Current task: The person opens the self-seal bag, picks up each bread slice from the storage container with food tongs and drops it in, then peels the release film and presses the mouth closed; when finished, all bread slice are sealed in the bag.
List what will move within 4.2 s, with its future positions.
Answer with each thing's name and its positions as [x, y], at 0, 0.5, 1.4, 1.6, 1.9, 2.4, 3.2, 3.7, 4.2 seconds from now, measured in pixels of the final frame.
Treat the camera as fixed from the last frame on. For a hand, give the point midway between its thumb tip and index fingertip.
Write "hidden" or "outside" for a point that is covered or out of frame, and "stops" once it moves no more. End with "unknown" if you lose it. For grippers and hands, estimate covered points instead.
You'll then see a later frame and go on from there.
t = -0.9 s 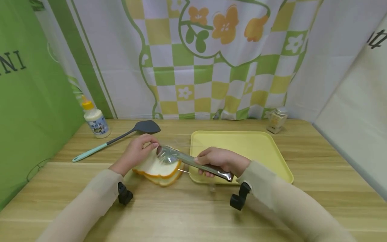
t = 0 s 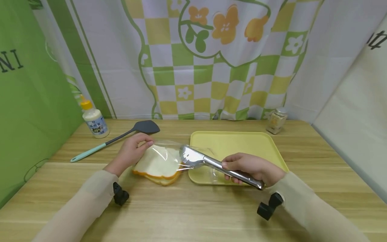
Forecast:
metal food tongs: [219, 166] [235, 168] [281, 160] [292, 161] [305, 162] stops
left hand: [157, 142] [155, 142] [151, 145] [151, 145] [151, 145] [150, 145] [150, 146] [150, 146] [152, 142]
right hand: [223, 169] [239, 170] [280, 162] [291, 161] [303, 160] [307, 160] [303, 161] [303, 161] unknown

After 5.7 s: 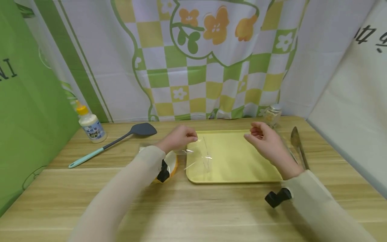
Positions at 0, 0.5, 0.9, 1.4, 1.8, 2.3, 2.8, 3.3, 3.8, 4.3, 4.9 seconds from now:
clear self-seal bag with bread slices: [174, 161] [171, 162] [171, 162] [170, 163] [169, 163] [168, 164] [168, 164] [168, 164] [165, 164] stops
left hand: [200, 139] [200, 140] [200, 142] [198, 143] [198, 142] [198, 142] [199, 144] [195, 141] [190, 139] [195, 144] [196, 144]
right hand: [248, 129] [208, 136] [206, 141] [204, 144] [203, 142] [200, 144] [202, 146] [208, 146] [207, 138] [198, 144] [201, 145]

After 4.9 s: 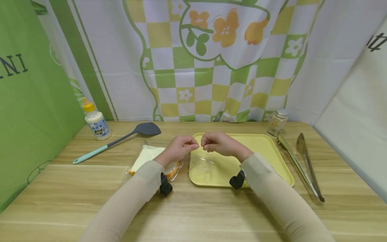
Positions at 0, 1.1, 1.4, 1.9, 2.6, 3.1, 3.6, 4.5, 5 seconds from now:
thin clear release film strip: hidden [206, 160] [207, 159] [214, 155] [228, 153] hidden [239, 175] [252, 191] [237, 206]
left hand: [201, 146] [202, 146] [195, 139] [191, 137] [190, 136] [188, 135] [187, 134] stops
right hand: [206, 147] [208, 150] [214, 153] [232, 154] [262, 144] [289, 135] [275, 162] [280, 189] [278, 166]

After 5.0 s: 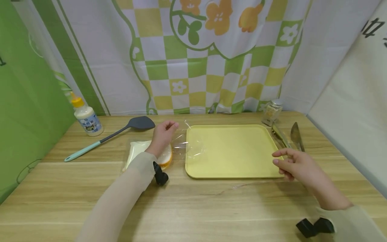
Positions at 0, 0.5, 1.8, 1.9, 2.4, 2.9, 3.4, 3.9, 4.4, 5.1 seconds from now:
clear self-seal bag with bread slices: [163, 155] [160, 145] [176, 144] [179, 147] [203, 148] [209, 144] [198, 143] [192, 143] [185, 141] [186, 144]
left hand: [181, 125] [173, 108] [166, 75] [170, 79] [176, 94] [166, 104] [151, 103] [162, 106] [145, 111] [139, 107]
right hand: [273, 157] [255, 149] [228, 131] [231, 129] [246, 111] [227, 97] [219, 98] [202, 101] [209, 109] [222, 106]

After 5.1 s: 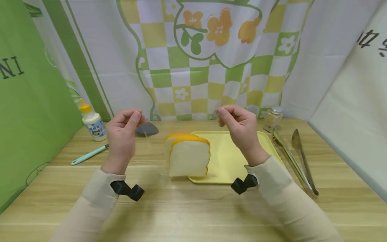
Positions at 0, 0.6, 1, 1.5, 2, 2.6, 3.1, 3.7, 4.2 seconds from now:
clear self-seal bag with bread slices: [187, 147] [190, 148] [191, 153] [194, 155] [195, 155] [195, 156] [195, 156] [196, 156] [198, 157]
left hand: [144, 112] [146, 111] [148, 115] [149, 122] [148, 125] [149, 125] [148, 124] [147, 125] [155, 128]
right hand: [221, 112] [229, 110] [234, 110] [243, 115] [245, 117] [245, 118] [243, 119] [245, 118] [246, 117]

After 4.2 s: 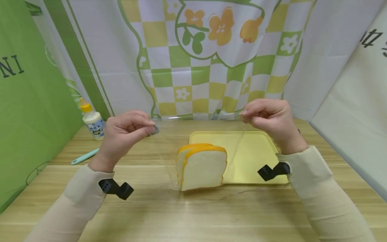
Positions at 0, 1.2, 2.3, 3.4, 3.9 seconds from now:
clear self-seal bag with bread slices: [200, 157] [206, 157] [204, 158] [165, 155] [158, 155]
left hand: [156, 128] [174, 123] [168, 126] [118, 119] [124, 116]
right hand: [248, 117] [192, 115] [230, 122] [207, 121] [188, 117]

